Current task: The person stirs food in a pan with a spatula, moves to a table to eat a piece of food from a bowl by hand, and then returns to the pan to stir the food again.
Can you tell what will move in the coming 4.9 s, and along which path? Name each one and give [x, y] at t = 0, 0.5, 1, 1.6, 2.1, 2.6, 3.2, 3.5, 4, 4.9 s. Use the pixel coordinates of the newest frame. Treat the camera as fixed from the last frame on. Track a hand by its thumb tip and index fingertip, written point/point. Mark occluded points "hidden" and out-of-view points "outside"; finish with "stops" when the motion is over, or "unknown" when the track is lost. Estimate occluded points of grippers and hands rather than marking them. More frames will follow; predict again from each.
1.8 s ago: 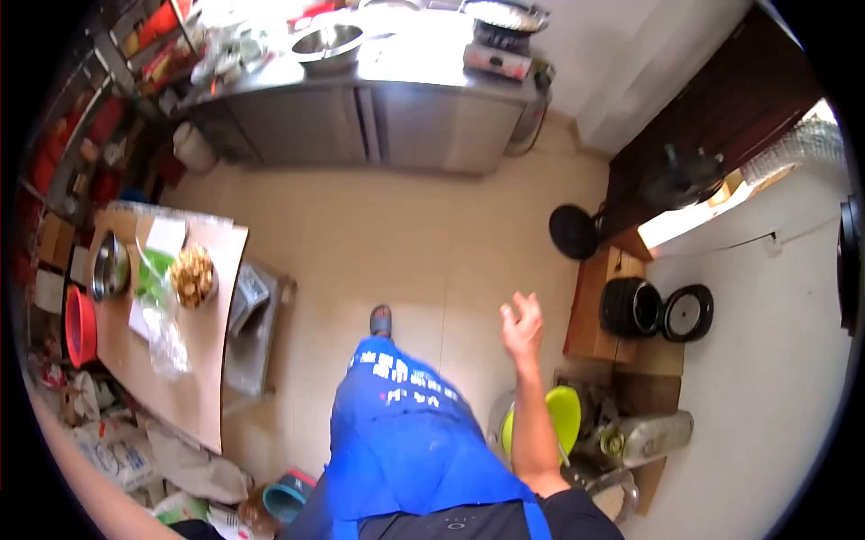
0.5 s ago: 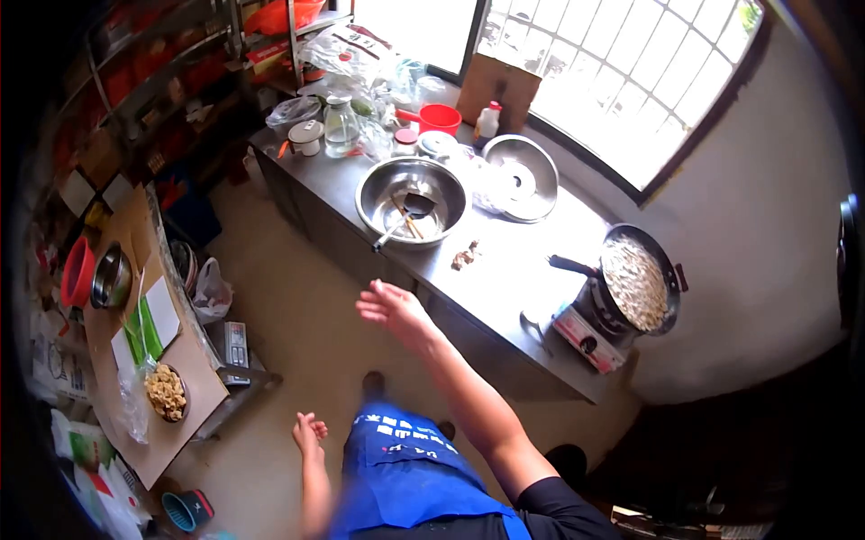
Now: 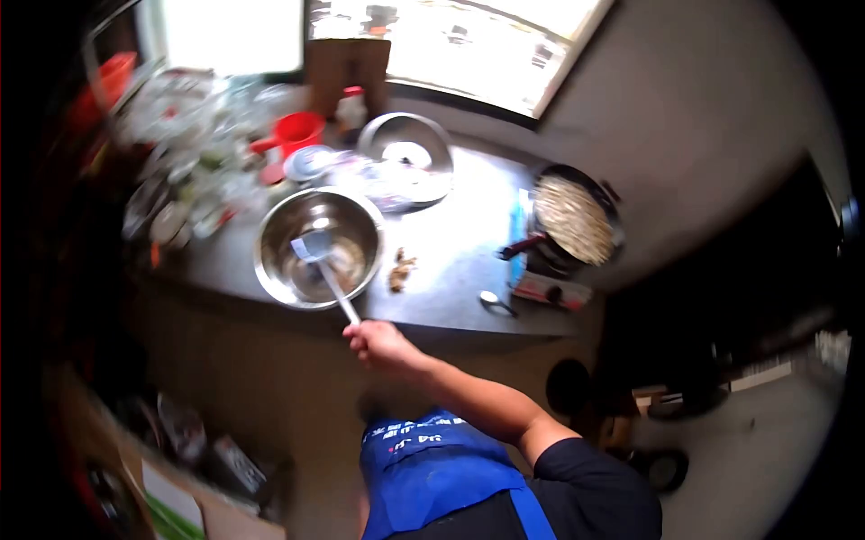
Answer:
long-handled metal spatula: [328, 274] [560, 211] [639, 239] [610, 229] [632, 255] [611, 261] [612, 239] [623, 217] [601, 220] [624, 262]
left hand: [345, 479]/[357, 482] [307, 411]/[313, 414] [334, 430]/[342, 435] [341, 450]/[350, 456] [328, 422]/[333, 427] [332, 421]/[332, 423] [336, 435]/[344, 440] [337, 440]/[345, 445] [333, 429]/[343, 433] [336, 424]/[339, 427]
right hand: [355, 324]/[348, 334] [602, 311]/[587, 309] [655, 280]/[655, 287] [634, 264]/[632, 270] [676, 298]/[677, 294] [646, 305]/[648, 298] [634, 275]/[635, 280] [655, 259]/[655, 257] [639, 257]/[639, 249] [659, 291]/[658, 292]

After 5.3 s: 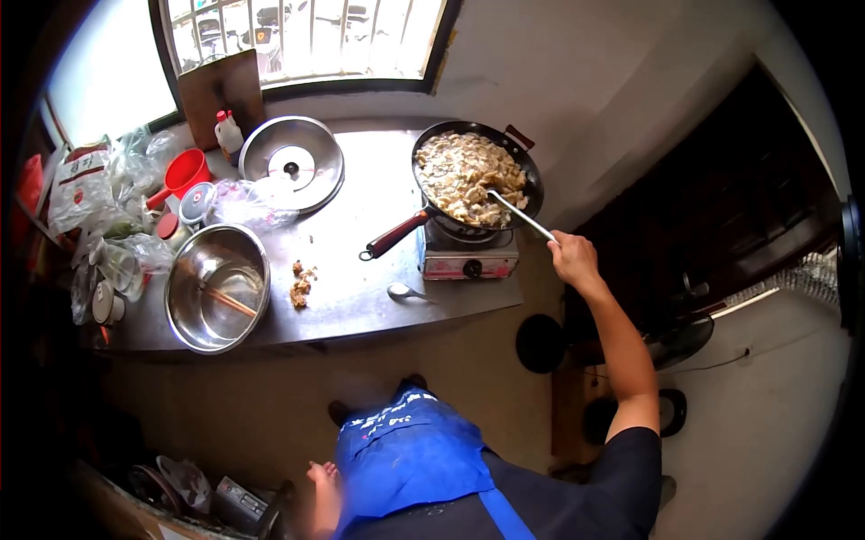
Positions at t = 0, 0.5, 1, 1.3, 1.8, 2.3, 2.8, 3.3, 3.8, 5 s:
long-handled metal spatula: [515, 209] [517, 172] [539, 188] [513, 193] [506, 185] [491, 216] [523, 201] [546, 200] [506, 200] [531, 198]
right hand: [552, 242]/[555, 240] [557, 212]/[557, 216] [575, 218]/[570, 231] [543, 211]/[536, 223] [558, 230]/[553, 235] [549, 268]/[549, 276] [558, 254]/[560, 258] [575, 236]/[577, 244] [543, 244]/[534, 254] [568, 250]/[568, 250]

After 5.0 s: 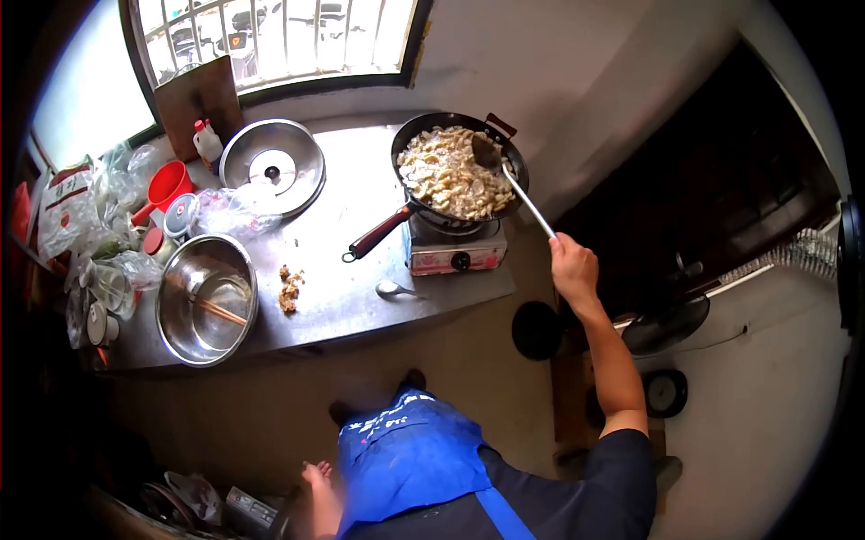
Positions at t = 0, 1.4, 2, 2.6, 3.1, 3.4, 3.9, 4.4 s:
long-handled metal spatula: [515, 186] [480, 190] [516, 195] [519, 199] [489, 195] [477, 184] [469, 202] [535, 167]
right hand: [555, 238]/[556, 237] [551, 250]/[546, 255] [556, 245]/[557, 252] [548, 232]/[544, 242] [528, 246]/[516, 253] [521, 245]/[512, 250] [506, 254]/[508, 259] [572, 215]/[571, 221]

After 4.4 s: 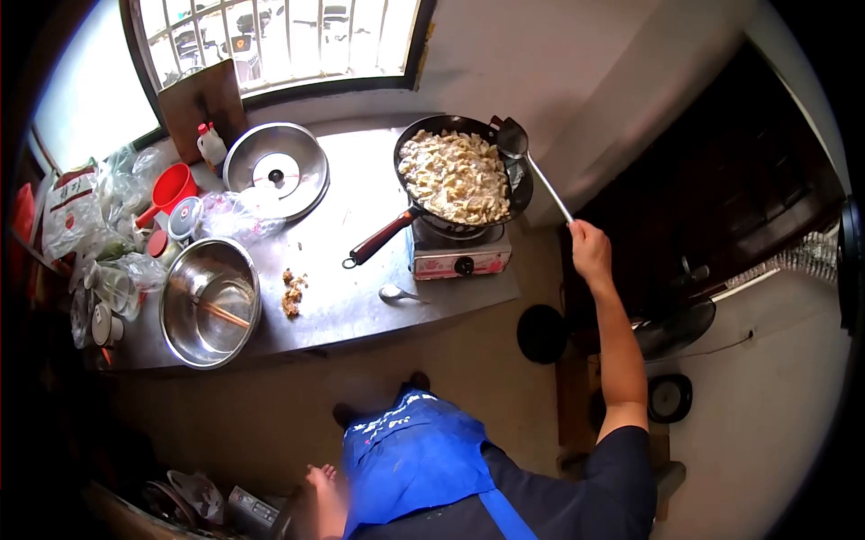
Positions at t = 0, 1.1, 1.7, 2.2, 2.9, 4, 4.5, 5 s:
long-handled metal spatula: [538, 171] [540, 188] [492, 191] [454, 208] [530, 194] [484, 191] [480, 216] [495, 151]
right hand: [575, 221]/[574, 227] [575, 222]/[575, 223] [535, 243]/[523, 252] [511, 261]/[502, 271] [557, 247]/[559, 245] [545, 256]/[537, 263] [529, 270]/[534, 270] [534, 202]/[539, 195]

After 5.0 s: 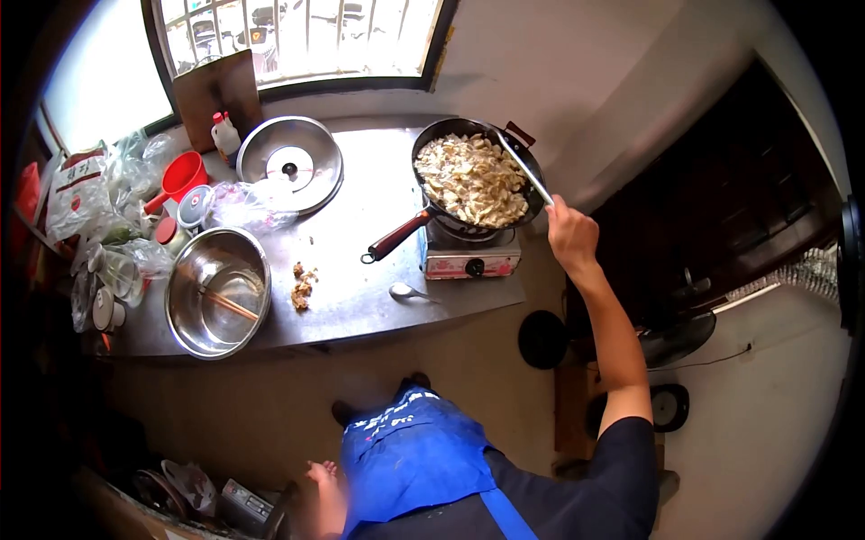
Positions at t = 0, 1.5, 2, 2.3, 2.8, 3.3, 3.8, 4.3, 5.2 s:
long-handled metal spatula: [515, 157] [535, 206] [540, 173] [538, 175] [540, 193] [557, 201] [558, 189] [517, 191] [482, 210]
large stainless steel bowl: [218, 293] [218, 293] [218, 293] [215, 295] [210, 290] [299, 276] [347, 263] [319, 246] [311, 242]
left hand: [304, 459]/[318, 460] [306, 451]/[312, 454] [240, 387]/[246, 385] [215, 353]/[225, 355] [210, 348]/[208, 350] [276, 338]/[273, 336] [326, 315]/[323, 316] [309, 294]/[309, 299] [310, 464]/[317, 468]
right hand: [550, 208]/[555, 201] [597, 241]/[595, 231] [579, 217]/[578, 212] [583, 240]/[575, 235] [584, 262]/[573, 258] [589, 268]/[579, 265] [580, 234]/[578, 234] [545, 225]/[535, 231] [531, 266]/[531, 262]

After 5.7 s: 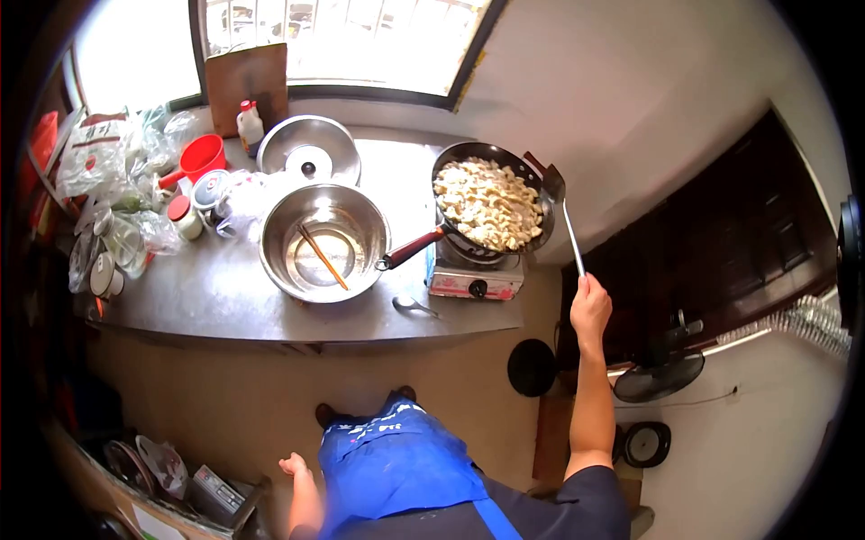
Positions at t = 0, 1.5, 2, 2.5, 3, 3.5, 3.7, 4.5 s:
long-handled metal spatula: [568, 220] [494, 239] [544, 222] [535, 214] [511, 206] [556, 237] [532, 242] [494, 218]
left hand: [292, 453]/[282, 454] [293, 458]/[290, 457] [292, 459]/[288, 458] [301, 466]/[298, 466] [302, 472]/[298, 477] [287, 452]/[284, 451] [288, 455]/[284, 454] [289, 461]/[287, 461]
right hand: [585, 276]/[584, 275] [531, 297]/[529, 297] [566, 283]/[566, 280] [558, 241]/[550, 250] [550, 264]/[541, 266] [575, 282]/[573, 287] [561, 284]/[550, 290] [535, 289]/[522, 289]

